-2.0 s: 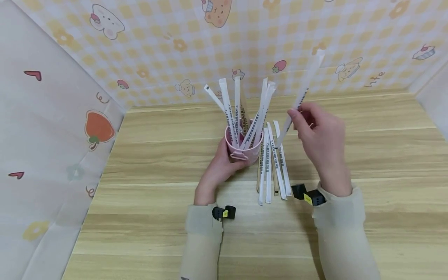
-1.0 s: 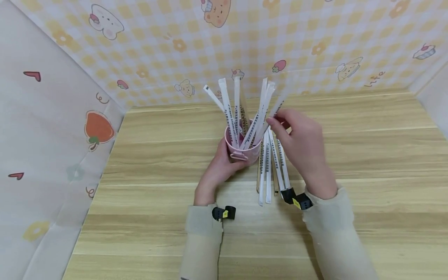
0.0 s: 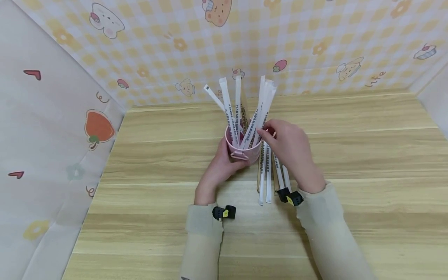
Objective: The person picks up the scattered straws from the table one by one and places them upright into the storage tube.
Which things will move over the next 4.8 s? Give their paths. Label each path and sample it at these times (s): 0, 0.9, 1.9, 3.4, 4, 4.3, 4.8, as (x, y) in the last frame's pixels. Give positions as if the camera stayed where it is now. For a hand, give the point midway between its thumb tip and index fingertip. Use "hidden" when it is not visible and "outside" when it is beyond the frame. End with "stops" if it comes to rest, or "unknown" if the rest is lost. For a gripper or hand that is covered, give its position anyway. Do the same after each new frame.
white paper-wrapped straw: (285, 167) (285, 167) (283, 156) (307, 94) (297, 95) (273, 109) (262, 117)
right hand: (258, 130) (277, 135) (280, 156) (298, 107) (283, 106) (268, 114) (256, 129)

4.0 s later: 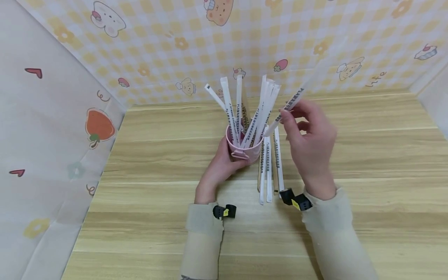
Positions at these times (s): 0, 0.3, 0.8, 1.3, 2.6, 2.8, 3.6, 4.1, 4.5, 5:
white paper-wrapped straw: (299, 94) (275, 109) (263, 116) stops
white paper-wrapped straw: (279, 160) (279, 160) (279, 160) (279, 160) (279, 160) (278, 159) (278, 158) (285, 136) (288, 117) (307, 93)
right hand: (284, 106) (269, 113) (257, 129) (259, 134) (274, 152) (274, 155) (276, 155) (283, 135) (287, 119) (295, 108)

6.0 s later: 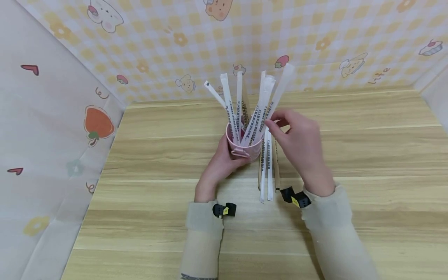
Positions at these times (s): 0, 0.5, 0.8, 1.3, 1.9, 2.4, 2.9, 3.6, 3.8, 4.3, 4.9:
brown paper-wrapped straw: (276, 159) (276, 159) (276, 159) (276, 159) (276, 159) (276, 159) (277, 158) (284, 141) (288, 125) (304, 86) (296, 90)
right hand: (267, 120) (261, 129) (260, 131) (268, 129) (274, 141) (273, 153) (276, 156) (284, 140) (288, 126) (295, 106) (279, 109)

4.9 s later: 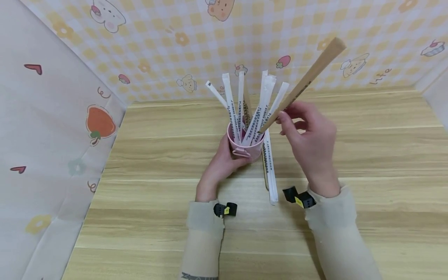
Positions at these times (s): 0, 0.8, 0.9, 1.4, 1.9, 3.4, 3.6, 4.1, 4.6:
brown paper-wrapped straw: (298, 89) (265, 109) (264, 109) (265, 111) stops
white paper-wrapped straw: (271, 164) (271, 164) (271, 164) (271, 164) (271, 164) (275, 162) (278, 160) (287, 134) (304, 96)
right hand: (280, 109) (262, 126) (261, 128) (262, 130) (269, 133) (271, 154) (275, 151) (283, 126) (295, 100)

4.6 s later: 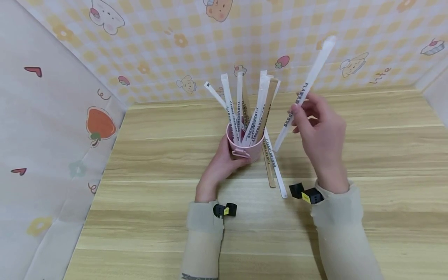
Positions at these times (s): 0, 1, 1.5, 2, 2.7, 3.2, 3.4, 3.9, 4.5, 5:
white paper-wrapped straw: (302, 96) (281, 102) (266, 111) stops
white paper-wrapped straw: (274, 163) (274, 163) (274, 163) (274, 163) (274, 163) (274, 163) (271, 164) (271, 164) (275, 157) (285, 113)
right hand: (293, 100) (271, 111) (259, 124) (264, 128) (270, 144) (269, 154) (269, 156) (269, 157) (274, 154) (283, 113)

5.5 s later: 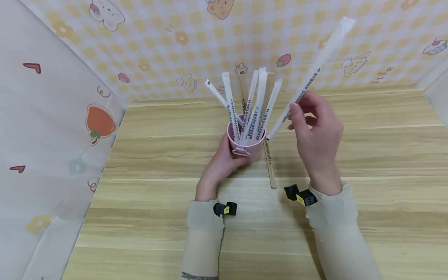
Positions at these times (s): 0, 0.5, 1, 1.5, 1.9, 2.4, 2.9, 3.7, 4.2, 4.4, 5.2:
white paper-wrapped straw: (308, 82) (285, 99) (268, 106) (265, 110) stops
brown paper-wrapped straw: (269, 157) (269, 157) (269, 157) (269, 157) (269, 157) (269, 157) (269, 157) (276, 149) (288, 95) (300, 77) (277, 96)
right hand: (293, 98) (277, 106) (264, 120) (262, 128) (269, 126) (266, 145) (267, 155) (275, 145) (286, 107) (290, 101) (268, 113)

